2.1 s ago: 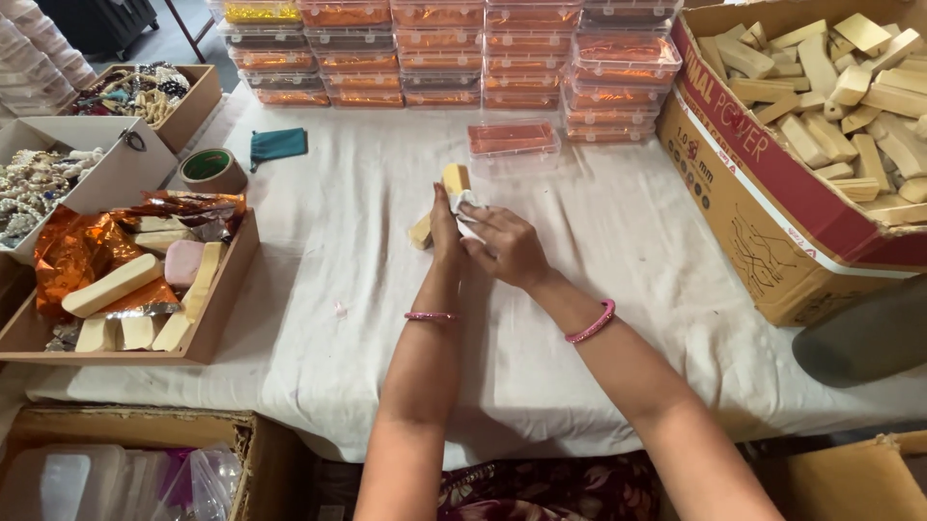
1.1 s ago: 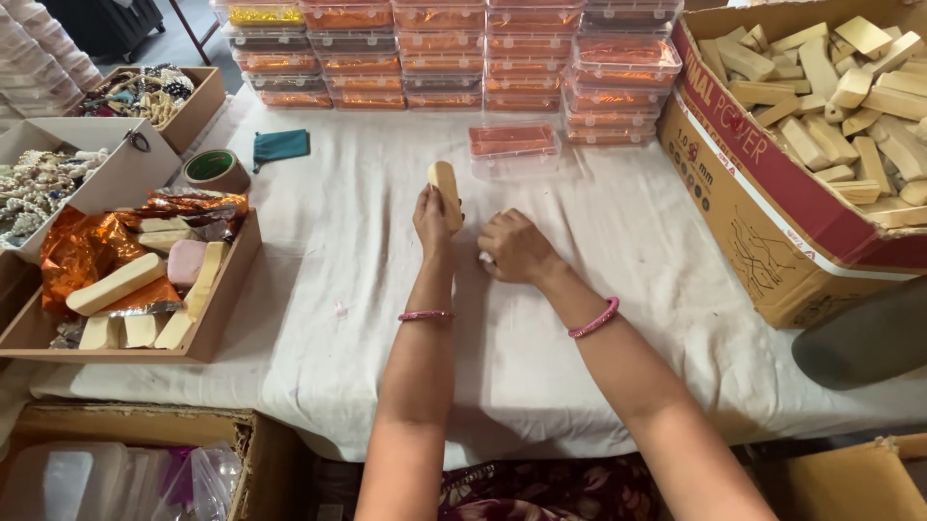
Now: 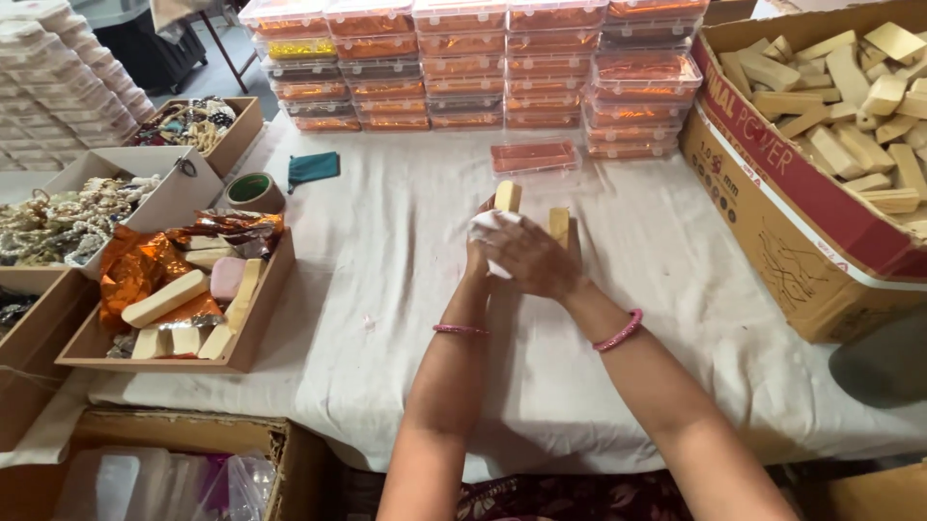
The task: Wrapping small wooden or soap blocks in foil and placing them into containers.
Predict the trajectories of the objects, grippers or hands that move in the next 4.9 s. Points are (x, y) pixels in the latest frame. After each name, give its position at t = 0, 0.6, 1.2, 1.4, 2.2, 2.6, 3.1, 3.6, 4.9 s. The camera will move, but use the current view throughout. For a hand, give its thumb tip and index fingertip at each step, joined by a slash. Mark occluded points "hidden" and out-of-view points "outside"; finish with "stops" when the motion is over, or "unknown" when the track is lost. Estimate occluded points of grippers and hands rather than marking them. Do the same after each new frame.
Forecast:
pale yellow rectangular block: (559, 230) (559, 230) (559, 230) (559, 230) hidden hidden (511, 215) (547, 231) (531, 222)
pale yellow rectangular block: (505, 210) (503, 213) (504, 242) (482, 213) (503, 236) (493, 219) (497, 220) (539, 234) hidden
small white wiping cloth: (492, 232) (508, 236) (515, 204) (479, 251) (514, 208) (545, 230) (531, 215) (552, 189) (549, 222)
left hand: (499, 216)/(503, 196) (492, 208)/(515, 205) (496, 207)/(512, 209) (453, 203)/(485, 201) (484, 207)/(500, 205) (482, 205)/(494, 200) (479, 207)/(501, 197) (535, 215)/(530, 192) (518, 251)/(487, 195)
right hand: (498, 261)/(482, 232) (506, 251)/(506, 228) (513, 233)/(512, 203) (494, 268)/(483, 252) (523, 228)/(510, 201) (537, 241)/(547, 216) (533, 221)/(534, 210) (556, 199)/(552, 187) (521, 236)/(503, 219)

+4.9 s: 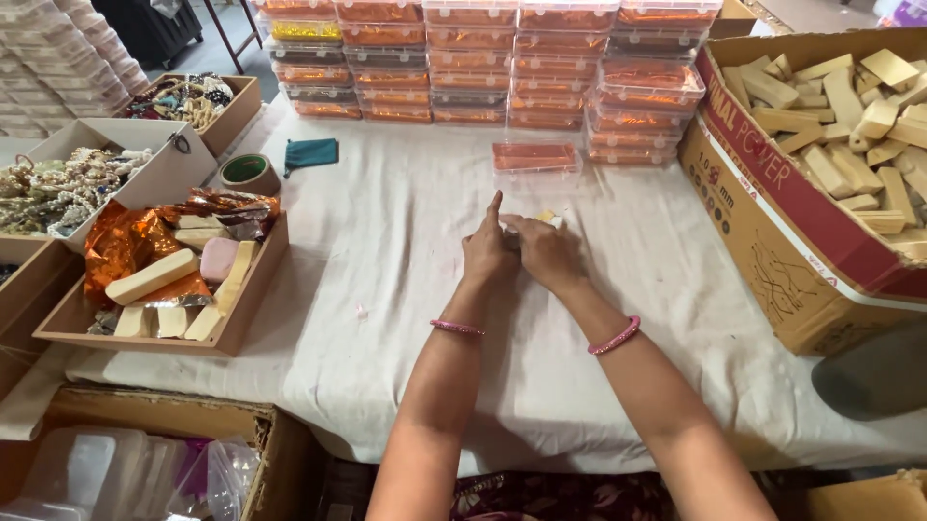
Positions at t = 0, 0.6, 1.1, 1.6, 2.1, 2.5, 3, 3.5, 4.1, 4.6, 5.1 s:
pale yellow rectangular block: (539, 221) (543, 225) (546, 227) (539, 229) (533, 230) (528, 231) (520, 232) (525, 231) (513, 216) (502, 228) (520, 228)
pale yellow rectangular block: hidden hidden hidden hidden hidden (529, 241) (518, 244) (523, 241) (502, 215) (490, 234) (509, 232)
small white wiping cloth: (555, 223) (521, 237) (533, 223) (547, 217) (557, 217) (552, 228) (535, 218) (541, 241) (544, 217) (546, 195) (500, 209)
left hand: (522, 250)/(494, 192) (529, 256)/(495, 193) (522, 255)/(496, 194) (518, 244)/(493, 192) (525, 249)/(496, 193) (534, 261)/(501, 195) (529, 252)/(504, 195) (533, 255)/(502, 192) (520, 222)/(483, 190) (474, 207)/(482, 208) (480, 218)/(501, 210)
right hand: (527, 235)/(510, 217) (538, 236)/(521, 229) (519, 242)/(505, 237) (514, 238)/(514, 220) (522, 235)/(522, 219) (552, 231)/(549, 230) (523, 238)/(534, 210) (540, 216)/(539, 232) (526, 243)/(529, 218) (548, 219)/(545, 196) (498, 240)/(497, 211)

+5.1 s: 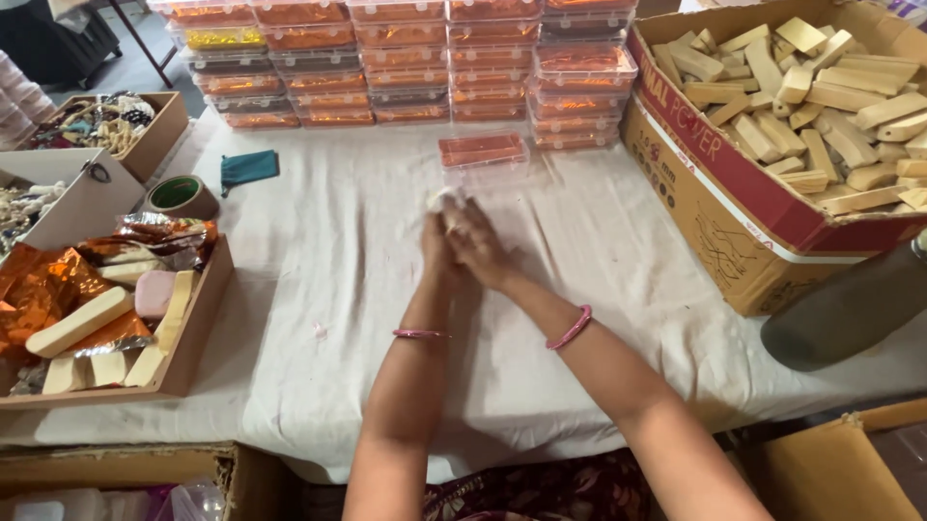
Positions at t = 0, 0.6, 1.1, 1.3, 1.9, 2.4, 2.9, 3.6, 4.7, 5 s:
pale yellow rectangular block: (469, 218) (492, 214) (502, 217) (483, 225) (463, 222) hidden hidden (462, 194) (477, 234) (449, 195)
pale yellow rectangular block: (460, 223) (484, 219) (483, 231) (483, 235) (466, 233) hidden hidden (455, 198) (476, 241) (440, 196)
small white wiping cloth: (448, 201) (514, 211) (463, 227) (501, 216) (487, 219) (473, 200) (492, 201) (473, 177) (488, 208) (462, 241)
left hand: (430, 212)/(451, 202) (475, 214)/(448, 185) (473, 250)/(439, 188) (490, 252)/(445, 189) (469, 246)/(439, 202) (484, 246)/(473, 224) (490, 242)/(474, 219) (450, 202)/(471, 198) (494, 251)/(470, 214) (448, 198)/(428, 188)
right hand: (449, 233)/(445, 204) (500, 235)/(497, 199) (478, 236)/(462, 233) (512, 220)/(499, 215) (495, 238)/(487, 211) (479, 214)/(480, 204) (482, 214)/(490, 213) (454, 219)/(465, 185) (481, 213)/(493, 204) (453, 239)/(464, 235)

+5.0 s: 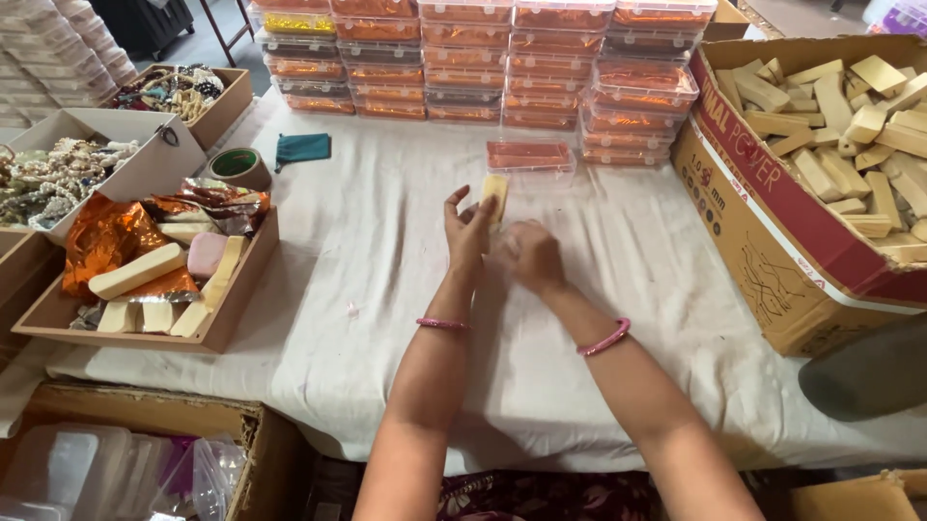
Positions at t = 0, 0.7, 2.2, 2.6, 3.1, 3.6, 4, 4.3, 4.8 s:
pale yellow rectangular block: (497, 200) (524, 200) hidden (530, 224) (520, 240) (493, 206) (525, 207) (503, 204) (471, 200)
pale yellow rectangular block: (488, 200) (516, 200) (498, 209) (523, 224) (510, 239) (480, 206) (517, 207) (494, 204) (459, 201)
small white wiping cloth: (505, 246) (526, 200) (499, 217) (553, 197) (530, 201) (489, 230) (548, 207) (518, 223) (476, 235)
left hand: (497, 203)/(477, 191) (507, 209)/(521, 200) (487, 204)/(512, 200) (517, 211)/(530, 209) (505, 210)/(525, 210) (476, 201)/(503, 203) (515, 211)/(517, 196) (528, 240)/(512, 198) (455, 190)/(457, 189)
right hand: (497, 243)/(508, 241) (519, 215)/(535, 187) (506, 226)/(507, 199) (545, 218)/(554, 201) (542, 219)/(529, 199) (517, 236)/(503, 225) (548, 220)/(543, 208) (537, 225)/(526, 212) (498, 248)/(489, 237)

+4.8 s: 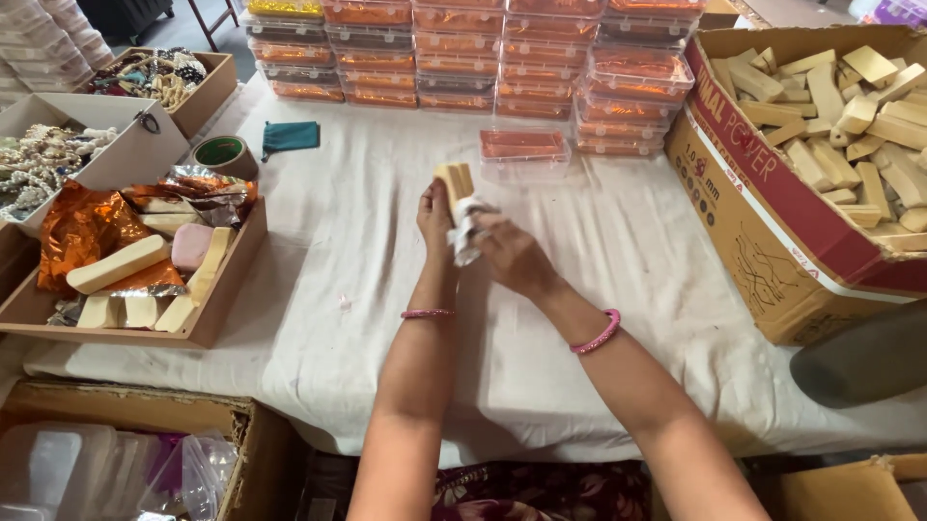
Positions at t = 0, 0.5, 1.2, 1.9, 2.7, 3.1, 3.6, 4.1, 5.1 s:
pale yellow rectangular block: (463, 192) (473, 194) (488, 197) (501, 218) (520, 249) stops
pale yellow rectangular block: (450, 194) (485, 193) (471, 199) (483, 213) (496, 231) (495, 233) (464, 205) (480, 210) (502, 232)
small white wiping cloth: (468, 229) (492, 209) (474, 230) (499, 203) (516, 191) (514, 191) (471, 220) (493, 210) (523, 195)
left hand: (446, 183)/(448, 182) (473, 196)/(490, 190) (463, 193)/(483, 197) (489, 203)/(504, 191) (457, 192)/(506, 196) (467, 193)/(503, 195) (454, 185)/(478, 180) (476, 192)/(480, 179) (497, 201)/(511, 199)
right hand: (490, 242)/(481, 230) (509, 225)/(499, 216) (491, 246)/(478, 237) (507, 234)/(495, 219) (515, 220)/(509, 206) (509, 230)/(500, 214) (500, 244)/(481, 233) (514, 230)/(501, 212) (520, 224)/(519, 220)

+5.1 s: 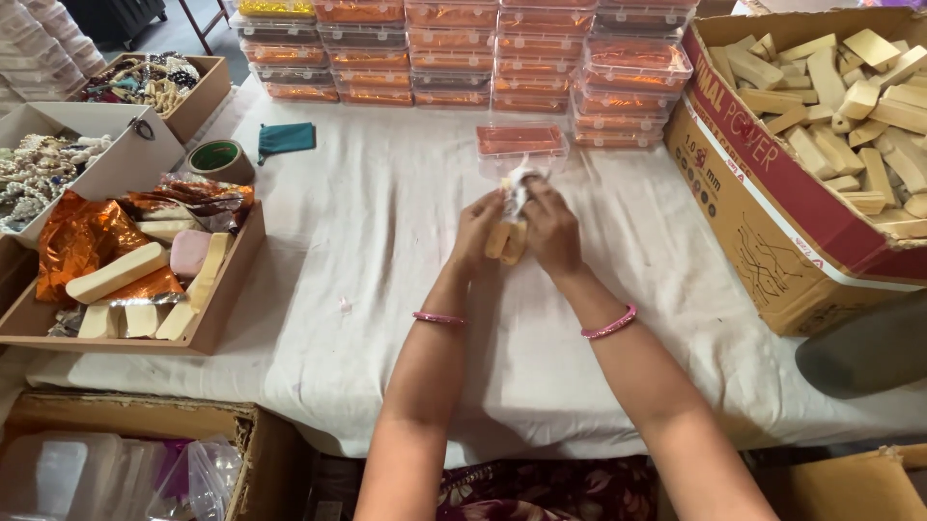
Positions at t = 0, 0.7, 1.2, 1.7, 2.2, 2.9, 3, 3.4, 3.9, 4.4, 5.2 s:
pale yellow rectangular block: (516, 242) (516, 242) (516, 242) (516, 242) (516, 242) (516, 242) (516, 242) (516, 242) (516, 242) (516, 242) (503, 193)
pale yellow rectangular block: (501, 224) (502, 227) (502, 227) (505, 216) (499, 212) (488, 207) (466, 199) (500, 216) (500, 222) (487, 222) (456, 237)
small white wiping cloth: (521, 187) (519, 180) (524, 180) (526, 177) (522, 175) (505, 213) (484, 213) (528, 178) (528, 184) (511, 192) (510, 198)
left hand: (496, 194)/(509, 190) (481, 186)/(504, 188) (467, 186)/(503, 192) (483, 190)/(501, 201) (470, 187)/(498, 192) (486, 191)/(490, 185) (462, 187)/(465, 180) (490, 192)/(504, 188) (494, 193)/(508, 190) (480, 191)/(490, 197) (484, 198)/(484, 185)
right hand: (519, 216)/(518, 212) (515, 210)/(513, 185) (513, 212)/(506, 190) (516, 214)/(506, 188) (514, 210)/(503, 184) (516, 217)/(508, 192) (503, 231)/(489, 212) (522, 206)/(517, 176) (519, 212)/(511, 188) (509, 231)/(496, 208) (523, 219)/(507, 201)

